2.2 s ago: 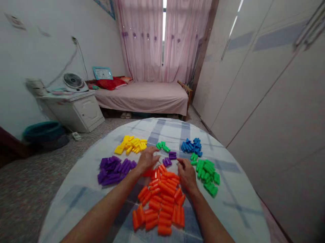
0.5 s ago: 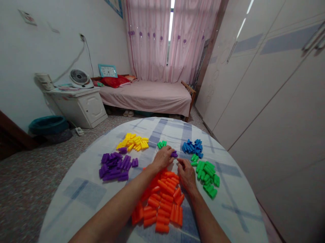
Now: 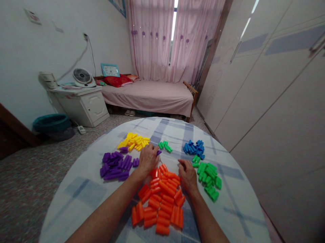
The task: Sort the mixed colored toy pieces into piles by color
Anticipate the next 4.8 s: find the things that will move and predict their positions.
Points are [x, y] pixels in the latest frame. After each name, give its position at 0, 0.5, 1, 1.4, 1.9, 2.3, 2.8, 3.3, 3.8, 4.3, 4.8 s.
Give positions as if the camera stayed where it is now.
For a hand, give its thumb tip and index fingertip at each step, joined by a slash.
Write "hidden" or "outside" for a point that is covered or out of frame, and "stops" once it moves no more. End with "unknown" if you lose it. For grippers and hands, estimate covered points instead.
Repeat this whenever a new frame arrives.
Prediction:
green toy piece: [169, 149] [169, 149] [169, 148] [170, 150] [164, 171] stops
green toy piece: [165, 144] [165, 144] [165, 144] [165, 144] [165, 144] [164, 145] [169, 149] [188, 162] hidden hidden hidden
green toy piece: [161, 146] [161, 146] [161, 146] [161, 146] [161, 146] [161, 146] [161, 146] [161, 146] [167, 148] [185, 156] hidden
left hand: [158, 156]/[159, 150] [144, 158]/[145, 156] stops
right hand: [181, 165]/[178, 162] [181, 165]/[178, 162] [170, 152]/[170, 146] [170, 154]/[170, 151] [169, 157]/[169, 153] [161, 149]/[161, 141] [171, 151]/[167, 146] [189, 164]/[187, 160] [170, 150]/[168, 145] [188, 159]/[187, 154] [168, 171]/[164, 167]

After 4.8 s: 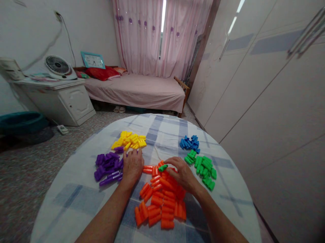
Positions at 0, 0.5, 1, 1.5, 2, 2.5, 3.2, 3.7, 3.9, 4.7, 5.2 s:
green toy piece: [163, 167] [165, 166] [198, 162] hidden hidden hidden hidden hidden hidden hidden hidden
pile of blue toy pieces: [190, 143] [190, 143] [190, 143] [190, 143] [178, 141] [166, 138] stops
left hand: [141, 157]/[141, 153] [141, 156]/[141, 153] [141, 156]/[141, 152] [141, 156]/[141, 152] [141, 156]/[141, 152] [141, 156]/[141, 153] [143, 156]/[142, 155] [143, 157]/[144, 154] [146, 166]/[147, 161] [147, 192]/[151, 188] [131, 163]/[134, 156]
right hand: [169, 168]/[164, 165] [167, 167]/[164, 166] [193, 160]/[190, 157] [198, 143]/[201, 141] [179, 137]/[184, 136] [170, 138]/[174, 135] [175, 166]/[175, 156] [183, 183]/[182, 173] [182, 183]/[180, 173] [183, 183]/[178, 177] [182, 183]/[178, 177]

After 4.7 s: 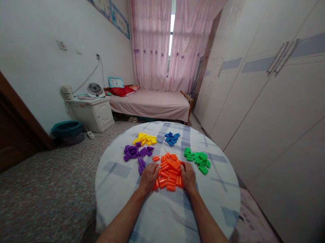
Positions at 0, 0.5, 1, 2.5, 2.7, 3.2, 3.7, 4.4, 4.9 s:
pile of yellow toy pieces: [145, 140] [145, 140] [145, 140] [149, 138] [149, 138] [150, 135] stops
pile of purple toy pieces: [136, 153] [133, 152] [139, 151] [143, 140] [143, 140] [143, 140] [143, 140] [135, 149] [136, 151]
left hand: [158, 167]/[160, 167] [148, 150]/[149, 147] [142, 148]/[141, 149] [144, 145]/[146, 136] [145, 143]/[147, 137] [155, 144]/[157, 138] [155, 139]/[155, 139] [149, 154]/[152, 151] [142, 168]/[145, 168]

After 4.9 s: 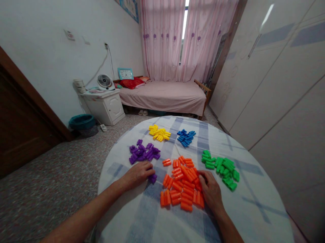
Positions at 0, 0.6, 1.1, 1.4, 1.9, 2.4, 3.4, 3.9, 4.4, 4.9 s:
pile of purple toy pieces: [144, 153] [145, 153] [148, 152] [144, 153] [145, 152] [145, 152] [146, 153] [145, 153] [151, 153] [147, 153]
left hand: [151, 175]/[154, 175] [148, 163]/[151, 160] [150, 146]/[149, 145] [133, 146]/[129, 144] [135, 148]/[134, 148] [136, 149]/[135, 149] [143, 143]/[144, 139] [144, 143]/[144, 139] [152, 149]/[154, 146] [171, 164]/[173, 162]

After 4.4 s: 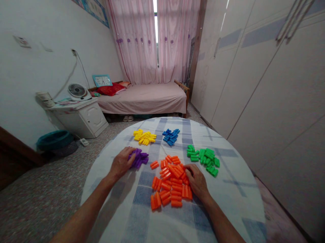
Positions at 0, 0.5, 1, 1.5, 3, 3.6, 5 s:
left hand: [136, 155]/[138, 151] [158, 165]/[160, 162] [171, 183]/[177, 178] [155, 185]/[157, 177] [156, 197]/[156, 186] [167, 169]/[167, 164] [184, 171]/[183, 171]

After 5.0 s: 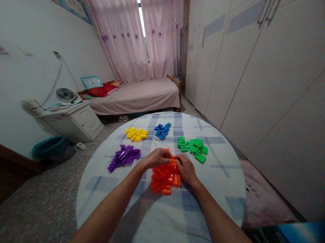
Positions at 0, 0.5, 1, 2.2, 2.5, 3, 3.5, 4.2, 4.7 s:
left hand: [171, 161]/[172, 161] [172, 163]/[175, 162] [165, 152]/[166, 147] [162, 158]/[164, 157] [141, 159]/[143, 157] [147, 164]/[150, 164] stops

